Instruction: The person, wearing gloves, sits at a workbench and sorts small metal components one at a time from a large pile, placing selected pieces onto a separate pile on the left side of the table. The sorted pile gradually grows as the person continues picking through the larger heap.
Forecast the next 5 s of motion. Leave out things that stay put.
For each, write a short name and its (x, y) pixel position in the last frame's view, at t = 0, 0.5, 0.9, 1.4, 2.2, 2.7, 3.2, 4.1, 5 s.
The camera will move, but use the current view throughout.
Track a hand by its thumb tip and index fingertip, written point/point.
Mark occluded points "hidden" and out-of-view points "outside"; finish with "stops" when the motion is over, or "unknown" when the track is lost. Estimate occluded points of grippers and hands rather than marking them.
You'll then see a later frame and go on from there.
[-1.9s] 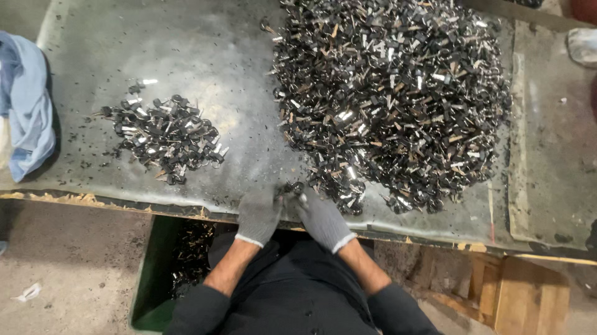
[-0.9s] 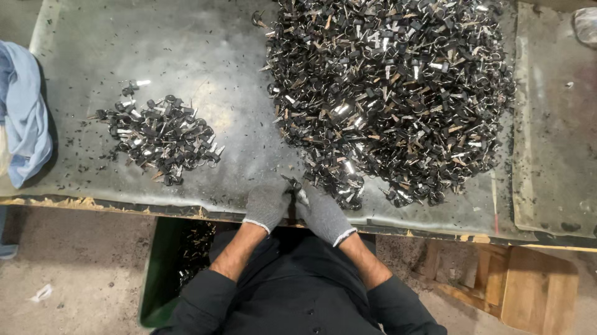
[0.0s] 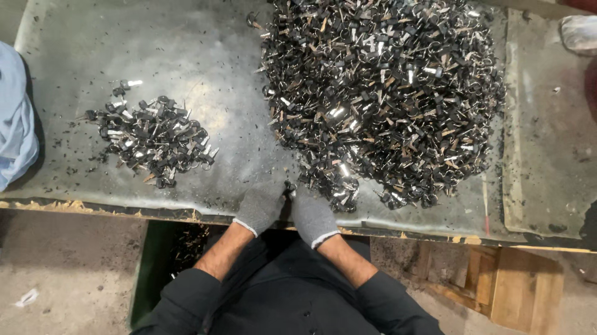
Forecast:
left hand: (283, 197)/(284, 184) (283, 196)/(284, 188) (285, 196)/(282, 190) (283, 198)/(282, 182) (280, 198)/(287, 183) (280, 204)/(283, 192) (283, 204)/(280, 205) (278, 203)/(278, 198) (283, 202)/(283, 191)
right hand: (298, 202)/(303, 192) (296, 198)/(298, 186) (303, 202)/(302, 194) (297, 200)/(301, 194) (299, 210)/(299, 201) (297, 205)/(302, 195) (292, 210)/(298, 199) (289, 193)/(301, 176) (298, 206)/(300, 182)

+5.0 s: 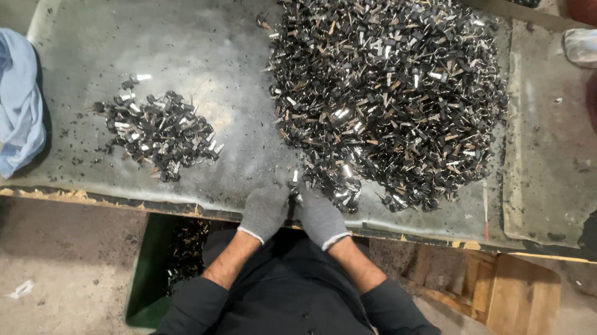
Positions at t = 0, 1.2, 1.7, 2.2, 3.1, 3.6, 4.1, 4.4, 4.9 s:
left hand: (285, 202)/(284, 190) (286, 196)/(289, 189) (282, 196)/(284, 185) (286, 202)/(285, 200) (292, 190)/(295, 182) (285, 197)/(286, 188) (284, 192)/(286, 186) (286, 193)/(282, 179) (282, 194)/(283, 189)
right hand: (299, 206)/(302, 182) (300, 202)/(306, 181) (297, 198)/(296, 191) (299, 208)/(307, 203) (307, 206)/(316, 203) (296, 202)/(304, 198) (302, 200)/(305, 191) (295, 205)/(299, 190) (305, 201)/(307, 194)

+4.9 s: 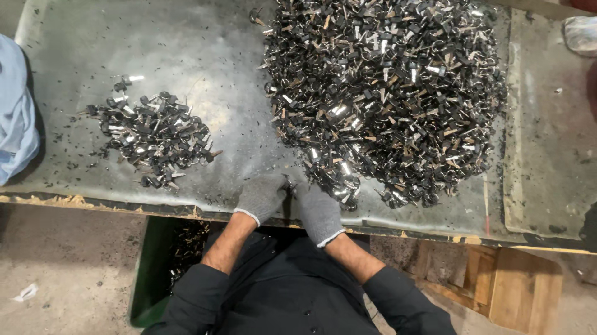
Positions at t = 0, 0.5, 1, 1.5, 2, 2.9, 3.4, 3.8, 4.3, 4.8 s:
left hand: (281, 192)/(282, 187) (285, 195)/(286, 171) (283, 193)/(286, 187) (283, 194)/(286, 184) (278, 196)/(289, 185) (283, 196)/(277, 201) (284, 198)/(282, 185) (283, 195)/(280, 191) (282, 195)/(283, 188) (281, 197)/(284, 185)
right hand: (304, 199)/(306, 192) (287, 196)/(287, 186) (299, 194)/(303, 183) (295, 200)/(301, 186) (300, 203)/(301, 183) (295, 202)/(305, 195) (300, 199)/(306, 188) (301, 197)/(307, 192) (295, 202)/(297, 200) (296, 200)/(308, 189)

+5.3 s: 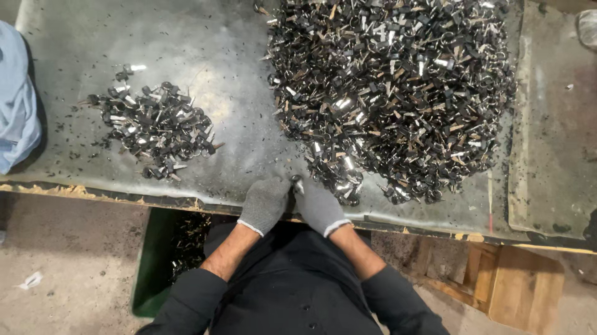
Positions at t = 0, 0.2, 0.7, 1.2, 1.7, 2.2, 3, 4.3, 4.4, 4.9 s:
black-headed keys on a ring: (296, 180) (296, 181) (293, 180) (293, 180) (221, 142) stops
left hand: (283, 193)/(285, 188) (284, 190)/(285, 186) (284, 190)/(281, 191) (285, 189)/(277, 191) (304, 181)/(309, 167) (290, 188)/(292, 178) (293, 191)/(295, 181) (290, 191)/(297, 175) (293, 192)/(295, 181) (290, 190)/(295, 176)
right hand: (298, 197)/(304, 185) (299, 195)/(306, 187) (303, 202)/(303, 192) (295, 195)/(301, 182) (315, 193)/(324, 188) (303, 197)/(313, 187) (309, 198)/(309, 188) (308, 194)/(313, 185) (308, 196)/(315, 185) (306, 202)/(306, 196)

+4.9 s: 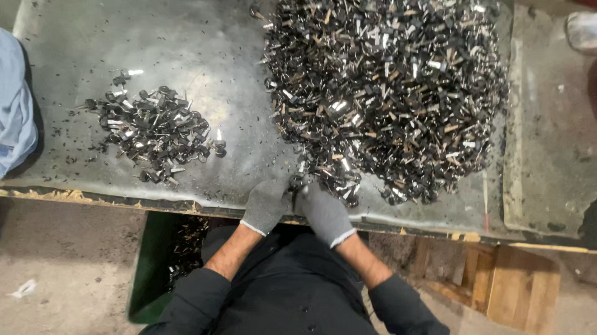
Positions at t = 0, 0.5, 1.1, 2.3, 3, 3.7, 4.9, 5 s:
left hand: (287, 193)/(293, 178) (288, 197)/(286, 194) (287, 191)/(289, 184) (286, 192)/(296, 182) (287, 196)/(284, 198) (291, 190)/(288, 177) stops
right hand: (304, 205)/(303, 199) (300, 204)/(309, 175) (299, 215)/(308, 182) (303, 200)/(308, 193) (298, 205)/(303, 175) (300, 202)/(310, 188) (304, 195)/(310, 188) (305, 195)/(314, 192)

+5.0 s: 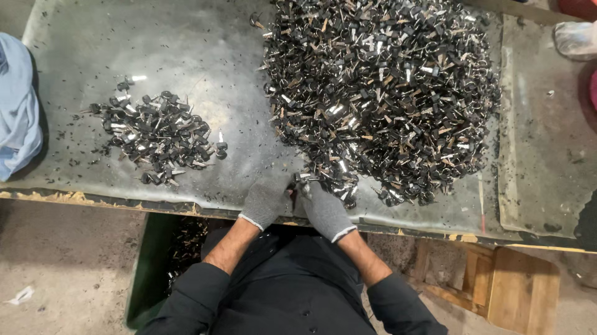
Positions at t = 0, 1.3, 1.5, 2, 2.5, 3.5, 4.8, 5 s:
left hand: (287, 191)/(289, 180) (287, 201)/(287, 193) (286, 198)/(286, 195) (294, 190)/(305, 175) (290, 191)/(288, 184) (287, 188)/(296, 176) (279, 176)/(277, 167) (308, 172)/(307, 162)
right hand: (304, 198)/(313, 195) (305, 206)/(307, 195) (300, 210)/(301, 206) (293, 210)/(297, 200) (298, 199)/(307, 192) (305, 192)/(313, 192) (295, 206)/(297, 182) (301, 211)/(309, 194)

